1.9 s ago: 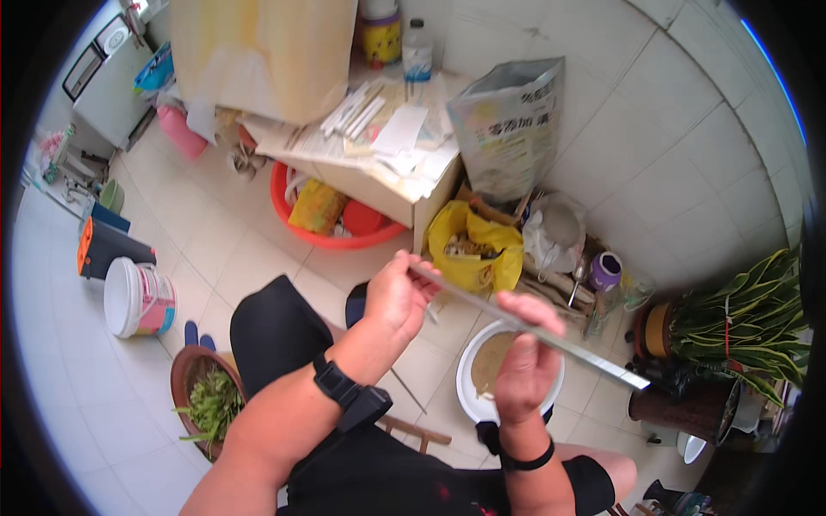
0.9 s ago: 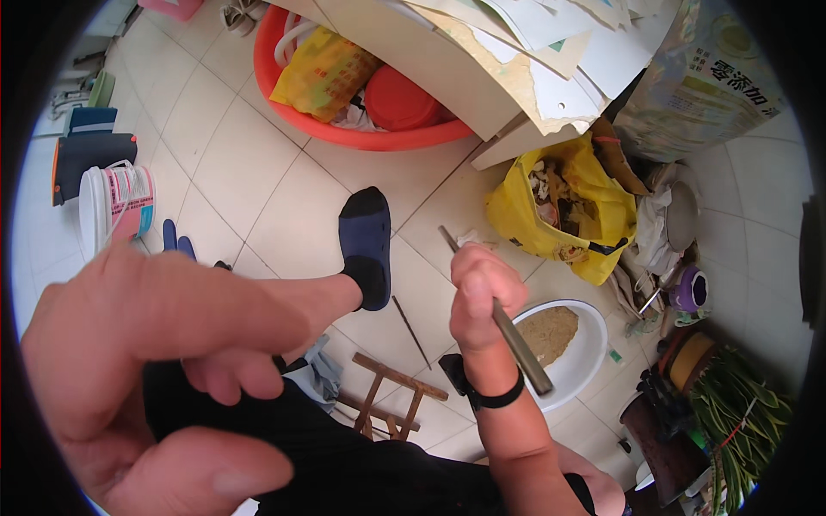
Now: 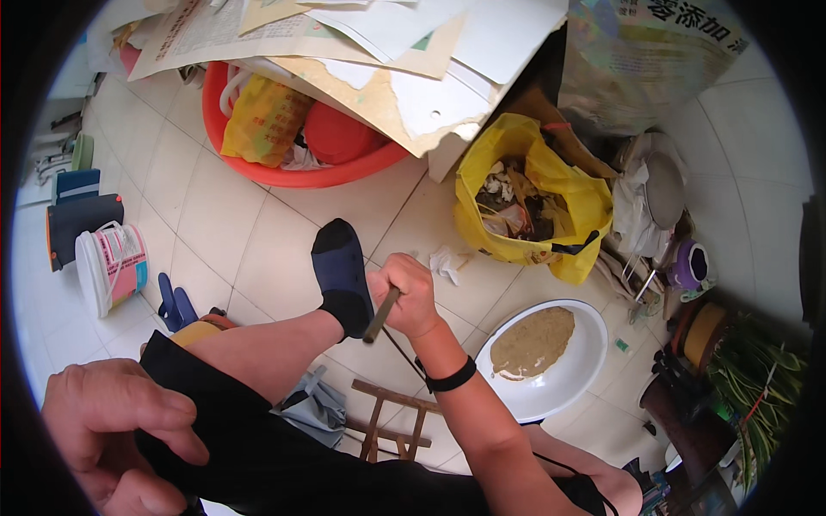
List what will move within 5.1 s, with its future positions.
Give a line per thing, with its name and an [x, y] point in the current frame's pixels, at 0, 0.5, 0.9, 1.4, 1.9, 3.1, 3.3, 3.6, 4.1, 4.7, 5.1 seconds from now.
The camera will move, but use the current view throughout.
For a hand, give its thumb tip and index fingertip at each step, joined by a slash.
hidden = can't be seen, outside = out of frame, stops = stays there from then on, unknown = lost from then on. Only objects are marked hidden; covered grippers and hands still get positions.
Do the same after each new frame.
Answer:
shiny steel tube: [391, 297] [435, 311] [426, 296] [505, 327] hidden outside outside hidden hidden outside outside
thin dark rusty rod: [403, 353] [403, 353] [403, 353] [403, 353] [403, 353] [403, 353] [403, 353] [406, 355] [396, 344] [543, 407] [683, 508]
left hand: [152, 491]/[148, 398] [176, 511]/[161, 418] [198, 502]/[182, 412] outside/[357, 478] unknown
right hand: [374, 275]/[392, 287] [405, 270]/[419, 294] [403, 256]/[412, 280] [489, 286]/[473, 324] unknown

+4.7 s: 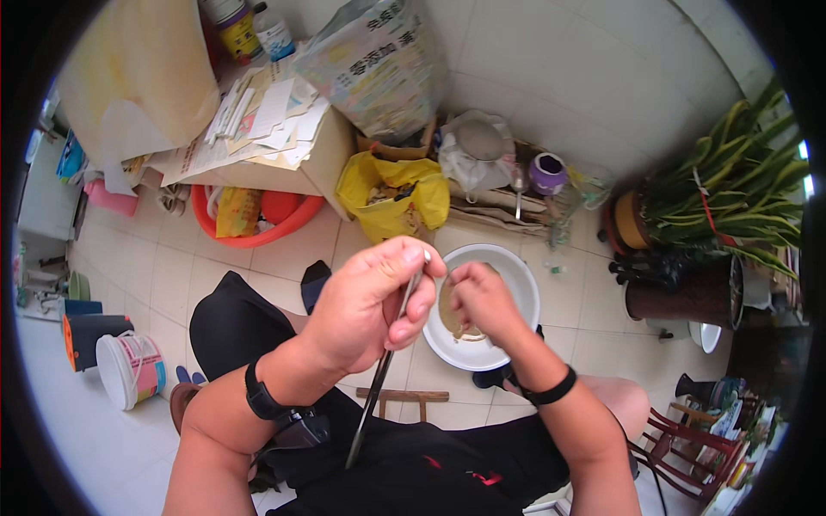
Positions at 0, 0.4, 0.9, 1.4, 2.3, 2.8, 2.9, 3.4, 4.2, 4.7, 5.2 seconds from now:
shiny steel tube: [383, 368] [440, 393] [465, 404] [475, 395] [471, 394] [475, 398] [476, 402] [477, 406] [496, 401] [496, 412] [488, 423]
thin dark rusty rod: [462, 303] [573, 244] [658, 254] [650, 263] [647, 290] [647, 293] [646, 293] [649, 303] [649, 301] [656, 306] [652, 311]
left hand: [410, 246]/[437, 270] [508, 297]/[525, 310] [547, 324]/[560, 329] [536, 309]/[537, 349] [526, 330]/[528, 351] [526, 340]/[520, 363] [527, 348]/[520, 371] [522, 352]/[518, 375] [548, 350]/[544, 381] [548, 354]/[560, 388] [554, 382]/[562, 393]
right hand: [461, 287]/[453, 283] [597, 248]/[579, 231] [684, 265]/[654, 241] [695, 244]/[668, 258] [707, 267]/[678, 286] [709, 271]/[677, 290] [708, 272]/[676, 292] [711, 280]/[681, 301] [704, 270]/[681, 296] [711, 269]/[688, 307] [709, 267]/[689, 310]

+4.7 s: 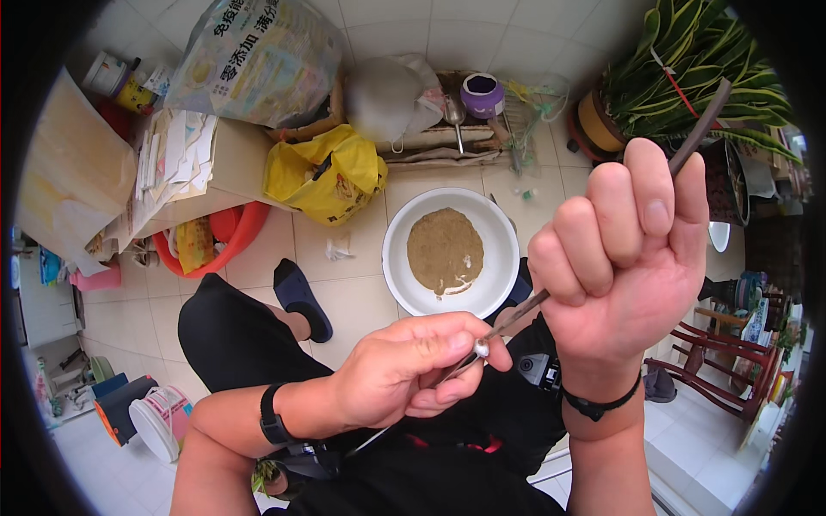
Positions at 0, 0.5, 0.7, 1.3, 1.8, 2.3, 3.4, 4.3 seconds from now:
shiny steel tube: [410, 408] [408, 420] [408, 420] [405, 425] [411, 428] [406, 420] [413, 423] [407, 427]
thin dark rusty rod: [622, 227] [614, 239] [618, 241] [600, 243] [591, 233] [604, 234] [626, 259] [582, 251]
left hand: [465, 327]/[503, 362] [481, 362]/[511, 366] [478, 353]/[513, 360] [473, 343]/[501, 370] [478, 339]/[504, 371] [469, 354]/[497, 373] [479, 354]/[504, 375] [472, 346]/[485, 381]
right hand: [693, 158]/[665, 230] [689, 155]/[668, 234] [695, 159]/[671, 239] [675, 147]/[654, 232] [652, 147]/[628, 227] [673, 160]/[643, 238] [713, 188]/[670, 266] [651, 165]/[628, 248]

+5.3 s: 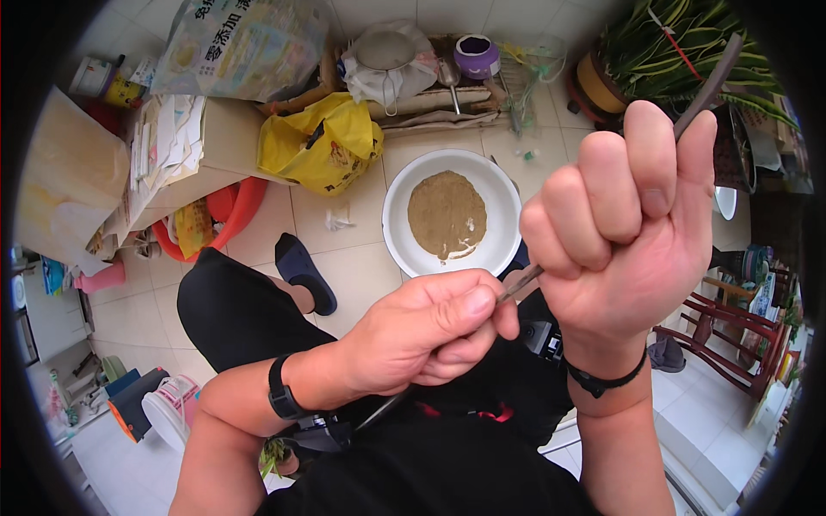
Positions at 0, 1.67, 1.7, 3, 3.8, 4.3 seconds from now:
shiny steel tube: [407, 390] [398, 382] [398, 382] [396, 396] [402, 392] [397, 404]
thin dark rusty rod: [613, 197] [607, 198] [607, 198] [626, 221] [634, 223] [625, 257]
left hand: [477, 279]/[506, 332] [454, 280]/[494, 304] [454, 280]/[494, 304] [459, 312]/[492, 329] [463, 295]/[502, 318] [470, 326]/[505, 336]
right hand: [701, 120]/[662, 204] [679, 156]/[603, 240] [679, 158]/[601, 240] [705, 171]/[626, 263] [717, 182]/[633, 264] [715, 206]/[606, 296]

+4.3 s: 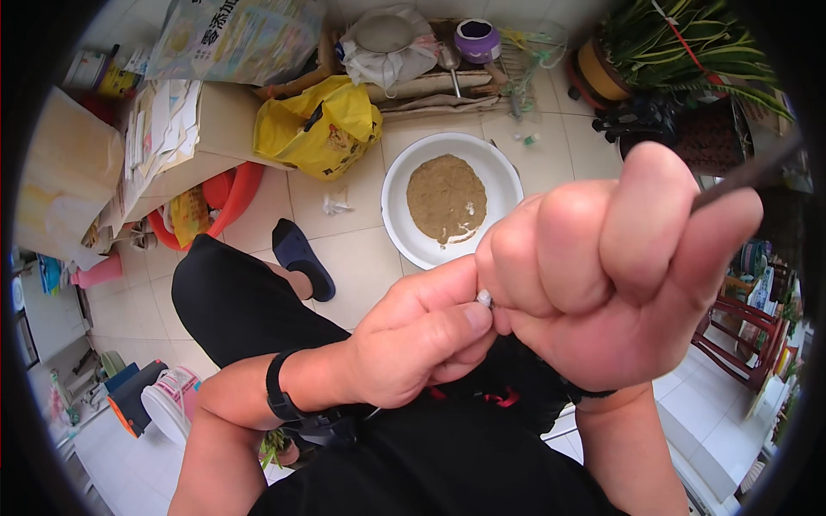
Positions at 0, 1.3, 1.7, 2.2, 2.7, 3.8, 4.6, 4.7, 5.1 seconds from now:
thin dark rusty rod: [645, 230] [656, 221] [646, 232] [625, 215] [606, 147] [638, 216] [610, 175] [613, 173] [649, 191]
left hand: [479, 306]/[514, 317] [473, 288]/[500, 304] [483, 303]/[518, 304] [495, 344]/[533, 323] [467, 304]/[496, 323] [494, 307]/[518, 309] [487, 317]/[509, 335] [475, 314]/[505, 336] [480, 318]/[509, 323]
right hand: [731, 182]/[627, 271] [749, 192]/[655, 268] [737, 192]/[634, 275] [691, 120]/[615, 255] [648, 112]/[578, 136] [719, 163]/[644, 248] [653, 118]/[612, 218] [657, 122]/[617, 222] [714, 142]/[655, 239]

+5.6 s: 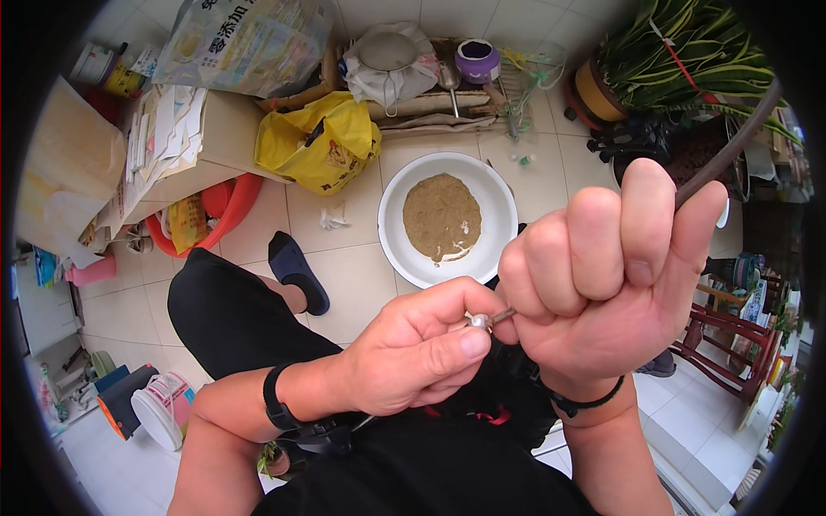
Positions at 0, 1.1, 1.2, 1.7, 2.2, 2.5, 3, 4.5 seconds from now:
shiny steel tube: [400, 393] [414, 404] [412, 402] [408, 404] [401, 392] [403, 389] [403, 401] [401, 391]
thin dark rusty rod: [640, 227] [603, 216] [594, 210] [607, 199] [637, 215] [625, 224] [603, 222] [638, 244]
left hand: [482, 327]/[509, 334] [480, 347]/[504, 350] [478, 346]/[502, 346] [473, 344]/[500, 347] [470, 326]/[493, 325] [477, 323]/[501, 327] [477, 348]/[496, 346] [480, 328]/[498, 339]
right hand: [708, 183]/[643, 267] [661, 162]/[616, 261] [659, 142]/[617, 250] [641, 148]/[611, 238] [695, 175]/[627, 254] [691, 187]/[614, 270] [665, 170]/[615, 268] [712, 209]/[636, 289]

